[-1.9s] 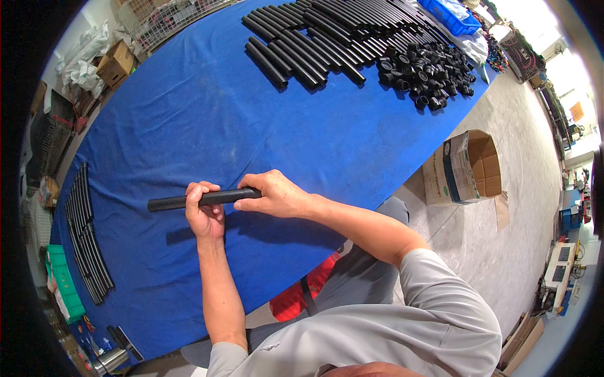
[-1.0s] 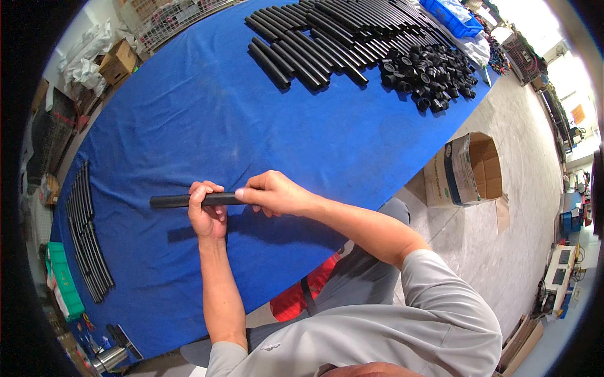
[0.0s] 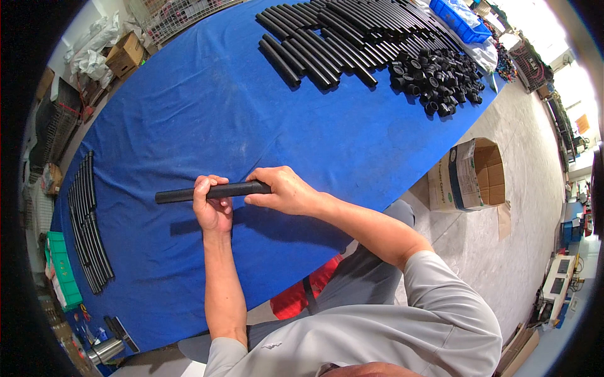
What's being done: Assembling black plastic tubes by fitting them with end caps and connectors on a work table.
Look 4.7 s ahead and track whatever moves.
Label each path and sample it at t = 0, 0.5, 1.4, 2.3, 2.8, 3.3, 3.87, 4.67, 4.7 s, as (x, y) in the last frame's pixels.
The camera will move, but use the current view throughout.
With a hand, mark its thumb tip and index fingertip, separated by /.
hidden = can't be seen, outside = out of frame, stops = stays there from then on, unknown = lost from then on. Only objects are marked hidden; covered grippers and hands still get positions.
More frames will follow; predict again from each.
black plastic tube with end cap: (213, 192) (215, 193) (222, 183) stops
left hand: (204, 180)/(211, 185) (210, 180)/(213, 184) (220, 169)/(225, 177) stops
right hand: (248, 200)/(248, 185) (254, 200)/(252, 185) (263, 190)/(265, 184) (259, 185)/(259, 173) (262, 188)/(264, 178) (264, 185)/(266, 180) (264, 184)/(264, 176) (262, 180)/(265, 180) (262, 181)/(266, 181)

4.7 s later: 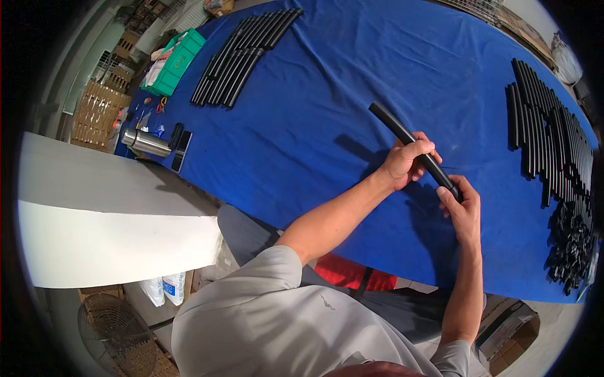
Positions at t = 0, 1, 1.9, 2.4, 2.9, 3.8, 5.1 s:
black plastic tube with end cap: (418, 150) (418, 149) (425, 156) (412, 174) (291, 43) (280, 32) (282, 24)
left hand: (431, 142)/(428, 151) (431, 142)/(427, 152) (398, 115)/(381, 78) (387, 170)/(404, 157) (282, 59)/(277, 50) (285, 33)/(278, 29) (287, 32)/(272, 29)
right hand: (445, 182)/(442, 184) (442, 186)/(443, 182) (459, 179)/(453, 180) (451, 183)/(445, 186) (448, 177)/(454, 168) (463, 196)/(464, 193) (441, 182)/(444, 182)

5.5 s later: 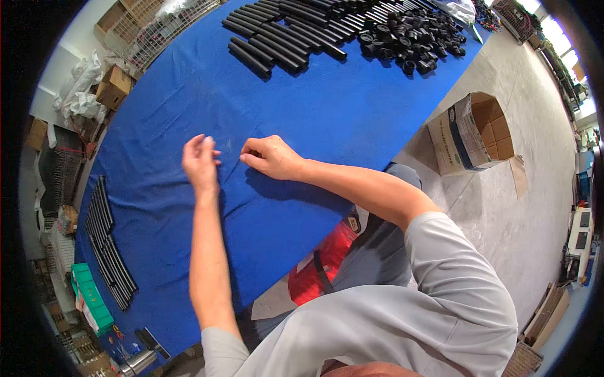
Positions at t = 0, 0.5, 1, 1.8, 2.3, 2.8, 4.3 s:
black plastic tube: (249, 58) (249, 58) (249, 58) (249, 58) (249, 58) (247, 60) (222, 235)
black plastic end cap: hidden hidden (418, 64) (323, 103) hidden hidden (252, 183)
left hand: (207, 139)/(203, 136) (237, 132)/(233, 135) (241, 132)/(239, 133) (241, 134)/(240, 135) (243, 132)/(243, 134) (239, 131)/(237, 130) (226, 237)/(224, 223)
right hand: (244, 158)/(246, 154) (380, 75)/(393, 63) (402, 64)/(414, 61) (321, 107)/(327, 97) (267, 78)/(281, 65) (265, 76)/(276, 70) (252, 186)/(250, 165)

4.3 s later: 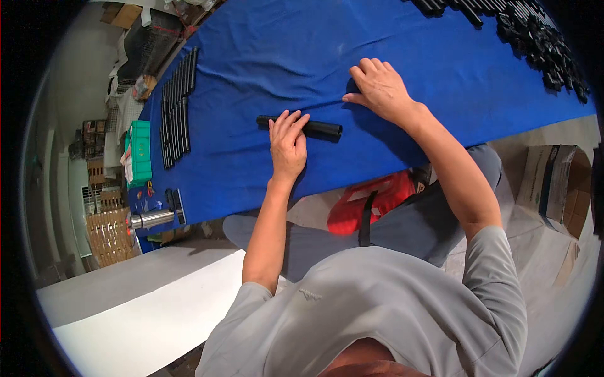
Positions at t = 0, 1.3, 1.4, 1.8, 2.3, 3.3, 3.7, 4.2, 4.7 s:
black plastic tube: (299, 125) (301, 182) (306, 188) (311, 192) (269, 174) (280, 172) (275, 169) (276, 144) (300, 131)
black plastic end cap: (353, 88) (373, 87) (373, 87) (373, 87) (373, 87) (373, 87) (379, 83) (349, 104) (344, 113)
left hand: (302, 129)/(307, 116) (310, 198)/(296, 180) (312, 199)/(299, 183) (319, 204)/(308, 186) (261, 206)/(244, 168) (296, 186)/(279, 149) (290, 179)/(272, 153) (294, 146)/(275, 125) (320, 131)/(314, 109)
right hand: (351, 94)/(357, 74) (321, 193)/(303, 167) (321, 200)/(302, 179) (323, 198)/(311, 186) (313, 133)/(316, 145) (336, 132)/(335, 121) (378, 88)/(385, 56) (353, 117)/(344, 96) (340, 126)/(335, 109)

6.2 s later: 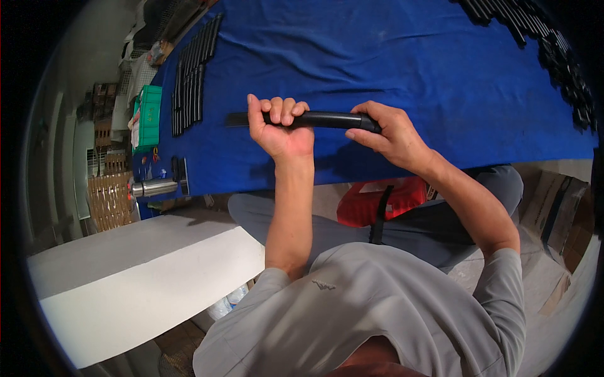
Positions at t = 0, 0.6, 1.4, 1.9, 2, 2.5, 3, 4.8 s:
black plastic tube: (294, 119) (293, 120) (302, 95) (338, 55) (339, 54) (335, 58) (329, 58) (334, 61)
black plastic end cap: (370, 123) (367, 128) (370, 106) (386, 82) (391, 86) (391, 89) (388, 76) (387, 80)
left hand: (247, 95)/(263, 110) (256, 95)/(265, 114) (268, 67)/(276, 83) (302, 27)/(323, 33) (308, 27)/(325, 36) (310, 32)/(323, 43) (298, 33)/(314, 41) (328, 43)/(334, 52)
right hand: (350, 132)/(354, 117) (348, 137)/(353, 123) (350, 112)/(353, 112) (369, 90)/(375, 92) (373, 93)/(377, 95) (375, 99)/(378, 99) (377, 73)/(379, 72) (378, 84)/(389, 74)

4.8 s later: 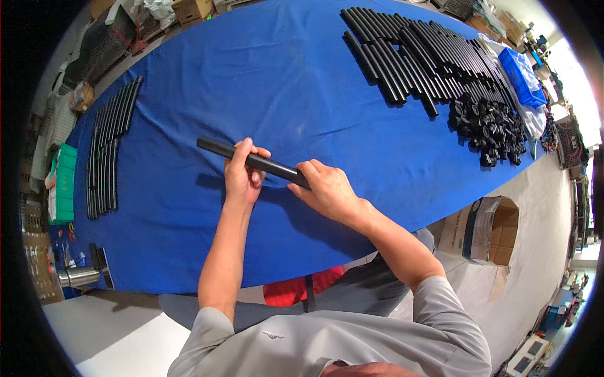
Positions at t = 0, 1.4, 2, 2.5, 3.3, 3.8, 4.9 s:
left hand: (245, 138)/(251, 148) (249, 145)/(252, 150) stops
right hand: (294, 182)/(305, 171) (291, 182)/(300, 170) (291, 178)/(299, 170) (292, 179)/(300, 172) (291, 180)/(299, 184) (291, 178)/(300, 178) (291, 180)/(302, 173)

